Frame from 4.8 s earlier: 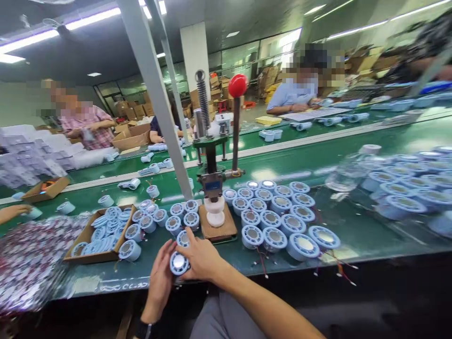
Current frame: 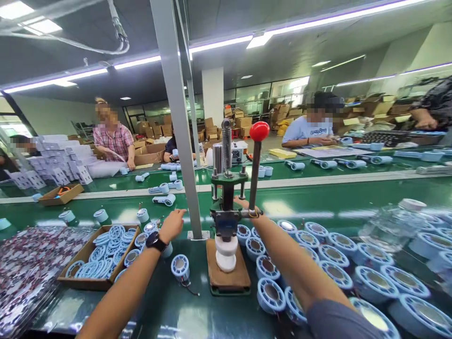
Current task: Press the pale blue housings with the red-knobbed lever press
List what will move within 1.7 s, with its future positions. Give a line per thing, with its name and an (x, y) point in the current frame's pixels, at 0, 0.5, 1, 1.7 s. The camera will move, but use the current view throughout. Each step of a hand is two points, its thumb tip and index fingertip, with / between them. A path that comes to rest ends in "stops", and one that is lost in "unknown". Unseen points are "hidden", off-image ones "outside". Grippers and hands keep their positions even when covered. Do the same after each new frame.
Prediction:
pale blue housing: hidden (186, 207) (150, 295) (161, 282)
pale blue housing: hidden hidden (253, 322) (269, 308)
left hand: (180, 221)/(187, 214) (190, 207)/(187, 203) (156, 304)/(148, 287) (163, 293)/(158, 271)

